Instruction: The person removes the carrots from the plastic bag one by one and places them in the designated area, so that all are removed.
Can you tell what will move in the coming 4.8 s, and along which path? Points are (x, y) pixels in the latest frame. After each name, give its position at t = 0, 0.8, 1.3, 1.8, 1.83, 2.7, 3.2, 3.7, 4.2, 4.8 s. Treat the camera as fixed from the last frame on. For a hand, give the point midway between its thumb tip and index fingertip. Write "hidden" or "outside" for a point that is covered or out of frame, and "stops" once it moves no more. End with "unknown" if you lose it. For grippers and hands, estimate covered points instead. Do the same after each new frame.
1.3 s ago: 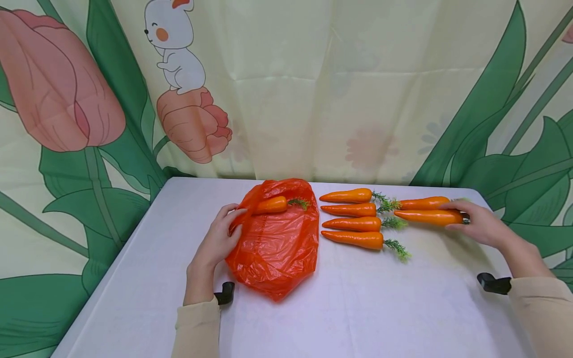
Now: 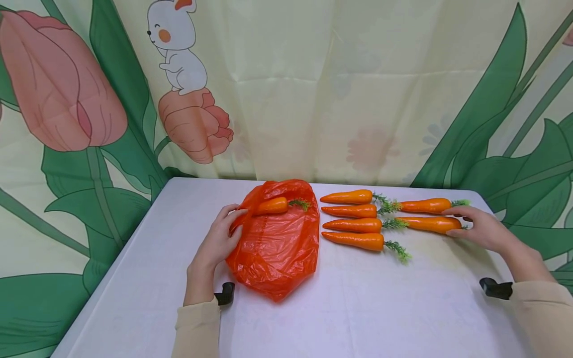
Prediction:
right hand: (448, 225) (447, 225) (443, 215) (418, 204) (416, 204) (341, 195) (314, 200) (297, 200) (286, 202) (277, 202)

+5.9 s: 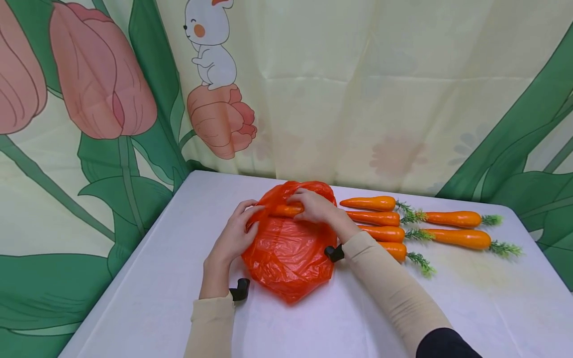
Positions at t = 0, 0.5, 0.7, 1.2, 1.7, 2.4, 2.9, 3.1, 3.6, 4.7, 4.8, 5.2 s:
orange carrot with green top: (285, 211) (286, 214) (287, 213) (293, 208) (304, 206) (334, 207) (359, 213) (371, 216) (399, 221) (449, 237) (452, 239) (457, 245)
right hand: (292, 212) (294, 213) (296, 213) (305, 209) (318, 208) (344, 212) (370, 217) (381, 220) (411, 227) (460, 243) (463, 244) (472, 250)

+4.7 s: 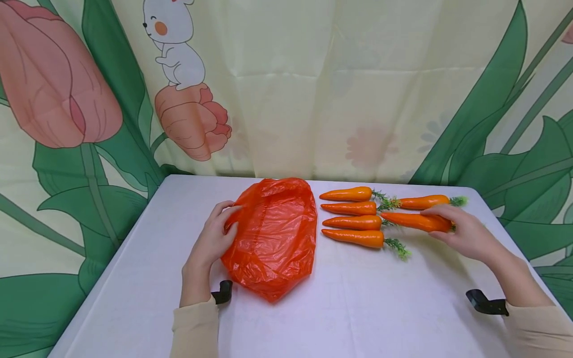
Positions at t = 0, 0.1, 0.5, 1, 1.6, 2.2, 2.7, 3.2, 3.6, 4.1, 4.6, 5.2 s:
orange carrot with green top: (421, 222) (423, 224) (429, 229) (433, 235) stops
right hand: (430, 227) (434, 228) (441, 232) (444, 237) (446, 241) (450, 239) (454, 241) (453, 241) (453, 240) (450, 235) (447, 226) (433, 217)

